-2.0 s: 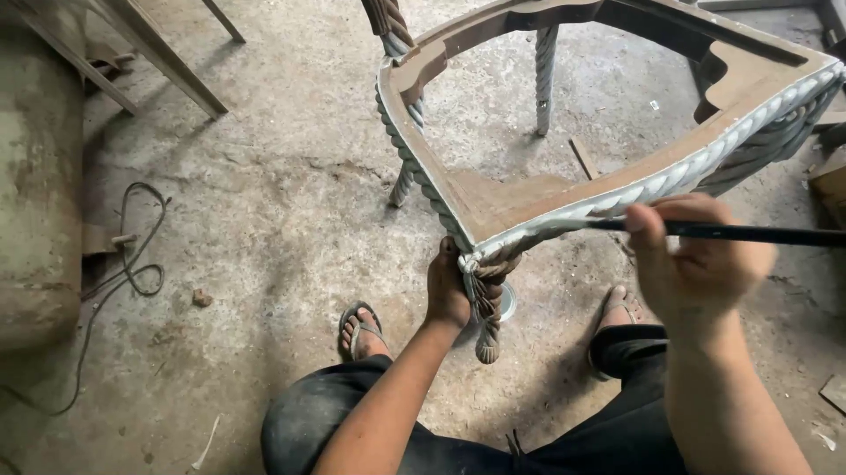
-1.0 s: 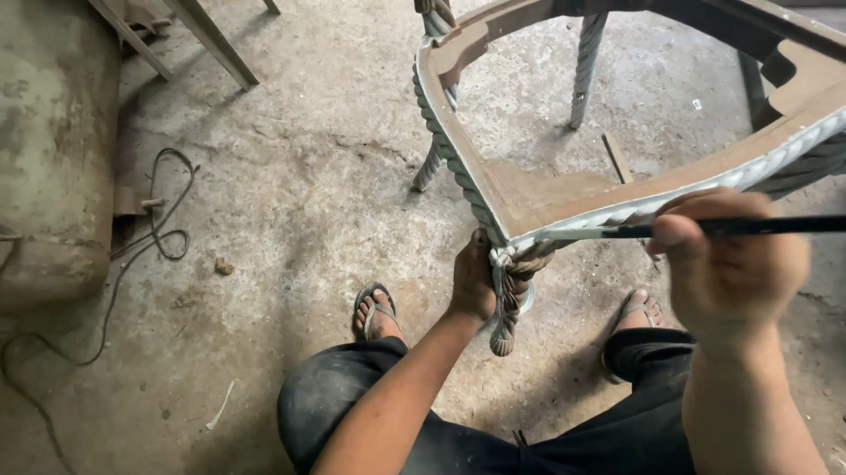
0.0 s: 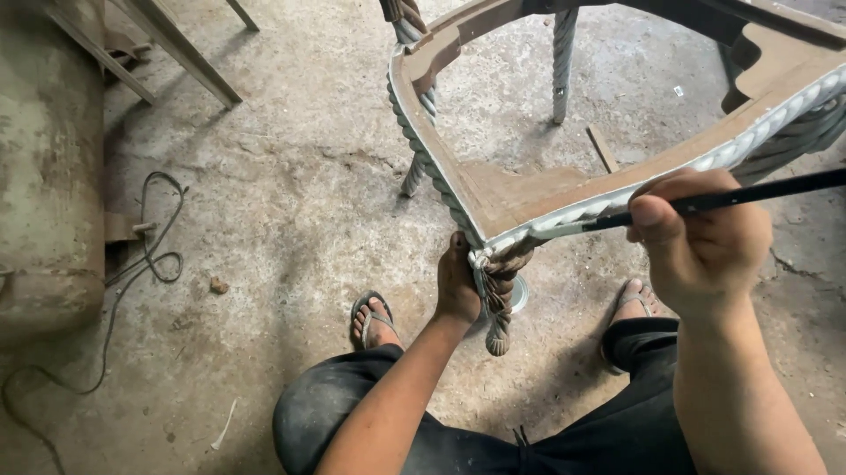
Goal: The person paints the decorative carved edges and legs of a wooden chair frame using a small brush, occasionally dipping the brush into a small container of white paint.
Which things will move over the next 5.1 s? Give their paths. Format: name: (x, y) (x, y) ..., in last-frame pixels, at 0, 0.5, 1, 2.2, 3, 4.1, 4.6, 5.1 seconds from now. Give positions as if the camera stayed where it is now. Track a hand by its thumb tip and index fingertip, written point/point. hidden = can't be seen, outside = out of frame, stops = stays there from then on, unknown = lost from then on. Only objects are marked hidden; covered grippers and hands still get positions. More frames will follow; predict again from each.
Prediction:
thin black-handled paintbrush: (707, 202) (726, 200) (740, 195) (785, 197) (804, 195) (829, 197) (784, 193) (713, 230)
left hand: (456, 236)/(493, 228) (455, 234)/(492, 231) (453, 235)/(489, 236) (446, 233)/(491, 246) (452, 231)/(515, 239) (448, 229)/(514, 239) (448, 230)/(496, 244) (454, 233)/(491, 223)
right hand: (644, 202)/(650, 205) (690, 193)/(699, 190) (689, 191)/(696, 187) (748, 185)/(749, 188) (839, 160)/(833, 174) (819, 178)/(805, 187) (722, 178)/(728, 182) (651, 215)/(658, 216)

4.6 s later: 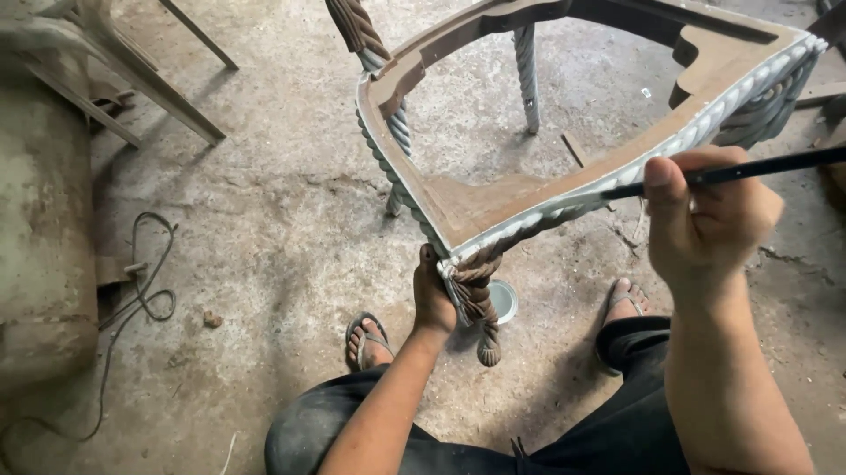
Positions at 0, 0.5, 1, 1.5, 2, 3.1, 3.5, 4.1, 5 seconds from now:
thin black-handled paintbrush: (714, 175) (652, 215) (738, 216) (784, 255) (663, 266) (536, 303) (553, 314) (690, 336) (594, 231)
carved wooden chair frame: (558, 150) (547, 145) (552, 147) (531, 161) (556, 161) (552, 162) (562, 159) (544, 148) (521, 137)
left hand: (426, 242)/(473, 252) (429, 243)/(465, 231) (436, 248)/(447, 259) (433, 241)/(461, 241) (422, 229)/(473, 241) (425, 226)/(455, 218) (436, 222)/(473, 217) (431, 226)/(473, 242) (434, 235)/(472, 253)
right hand: (656, 167)/(667, 171) (594, 206)/(604, 207) (639, 189)/(651, 195) (596, 209)/(608, 224) (605, 273)/(607, 268) (519, 300)/(516, 301) (535, 307)/(533, 311) (636, 312)/(635, 309) (590, 226)/(612, 218)

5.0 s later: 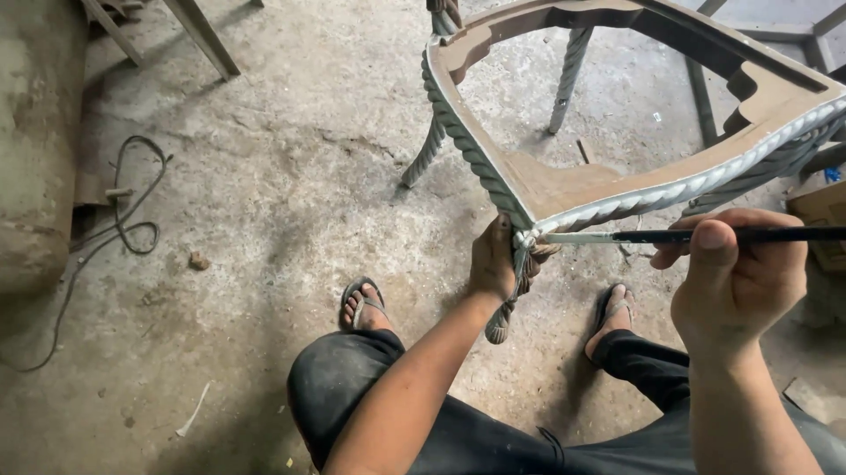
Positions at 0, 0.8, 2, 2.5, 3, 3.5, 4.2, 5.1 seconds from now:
thin black-handled paintbrush: (707, 236) (704, 235) (692, 218) (695, 215) (696, 198) (666, 191) (612, 130) (544, 111)
carved wooden chair frame: (608, 139) (605, 139) (601, 130) (602, 129) (601, 126) (598, 131) (583, 125) (583, 125)
right hand: (713, 230)/(721, 227) (699, 231)/(711, 228) (700, 204)/(714, 205) (695, 204)/(706, 203) (654, 195)/(672, 191) (614, 196)/(632, 186) (543, 173)/(567, 175) (504, 170)/(545, 178)

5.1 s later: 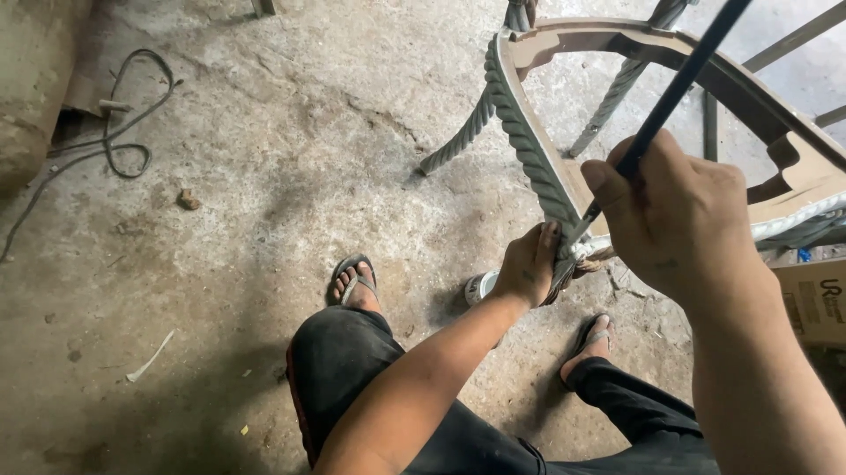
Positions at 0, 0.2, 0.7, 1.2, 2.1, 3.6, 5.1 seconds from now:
thin black-handled paintbrush: (654, 121) (689, 135) (659, 126) (658, 128) (669, 121) (713, 144) (622, 117)
right hand: (594, 172)/(630, 190) (621, 173)/(651, 178) (602, 172)/(636, 190) (603, 172)/(633, 190) (608, 154)/(632, 176) (626, 176)/(636, 193) (577, 168)/(614, 193)

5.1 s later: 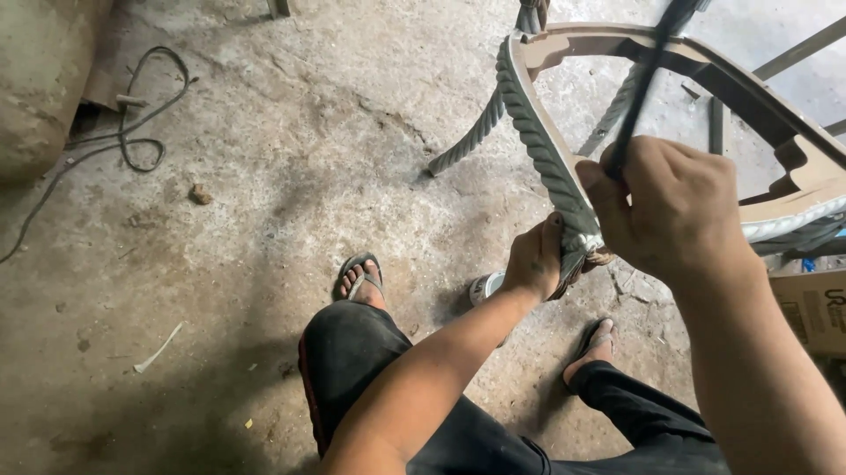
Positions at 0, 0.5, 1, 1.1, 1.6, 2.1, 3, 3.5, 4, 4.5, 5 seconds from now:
thin black-handled paintbrush: (634, 116) (634, 111) (658, 123) (692, 138) (746, 210) (737, 197) (690, 167) (679, 157) (700, 173) (743, 210) (737, 347)
carved wooden chair frame: (656, 150) (656, 150) (656, 151) (656, 152) (663, 157) (658, 155) (645, 148) (640, 142) (647, 139) (655, 151) (671, 167)
right hand: (589, 166)/(625, 190) (585, 165)/(631, 187) (596, 174)/(634, 193) (610, 179)/(628, 190) (691, 206)/(694, 202) (704, 188)/(709, 183) (643, 174)/(649, 181) (646, 147)/(656, 152) (668, 157)/(674, 185) (730, 192)/(706, 199) (737, 337)/(757, 348)

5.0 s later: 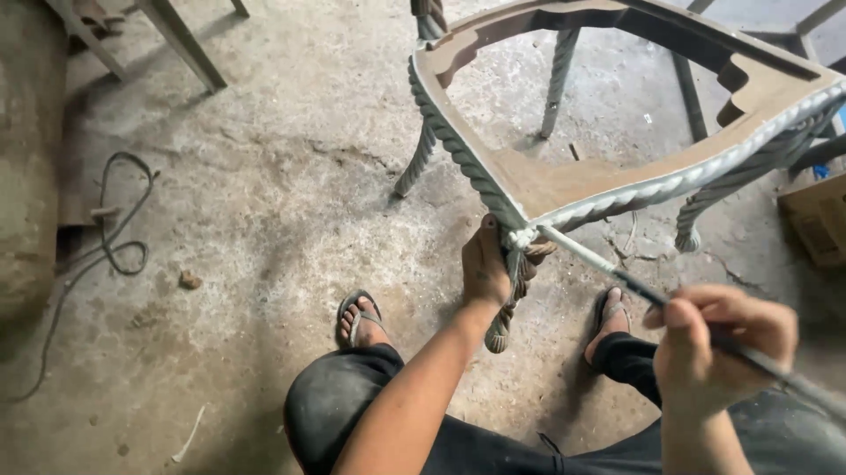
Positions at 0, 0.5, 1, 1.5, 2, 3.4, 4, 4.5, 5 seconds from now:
thin black-handled paintbrush: (687, 321) (650, 376) (636, 372) (630, 383) (642, 379) (658, 298) (658, 296) (654, 290) (647, 296)
carved wooden chair frame: (598, 139) (606, 151) (603, 149) (605, 151) (604, 149) (575, 133) stops
left hand: (488, 218)/(518, 238) (484, 225)/(506, 250) (487, 225)/(511, 249) (484, 226)/(516, 249) (484, 226)/(503, 252) (481, 225)/(509, 251) (485, 229)/(505, 256) (485, 230)/(508, 257) (485, 231)/(503, 262)
right hand: (682, 311)/(709, 316) (624, 345)/(619, 340) (608, 342)/(603, 333) (608, 355)/(600, 347) (640, 371)/(633, 358) (661, 306)/(667, 296) (666, 312)/(667, 293) (658, 308)/(655, 287) (636, 305)/(635, 297)

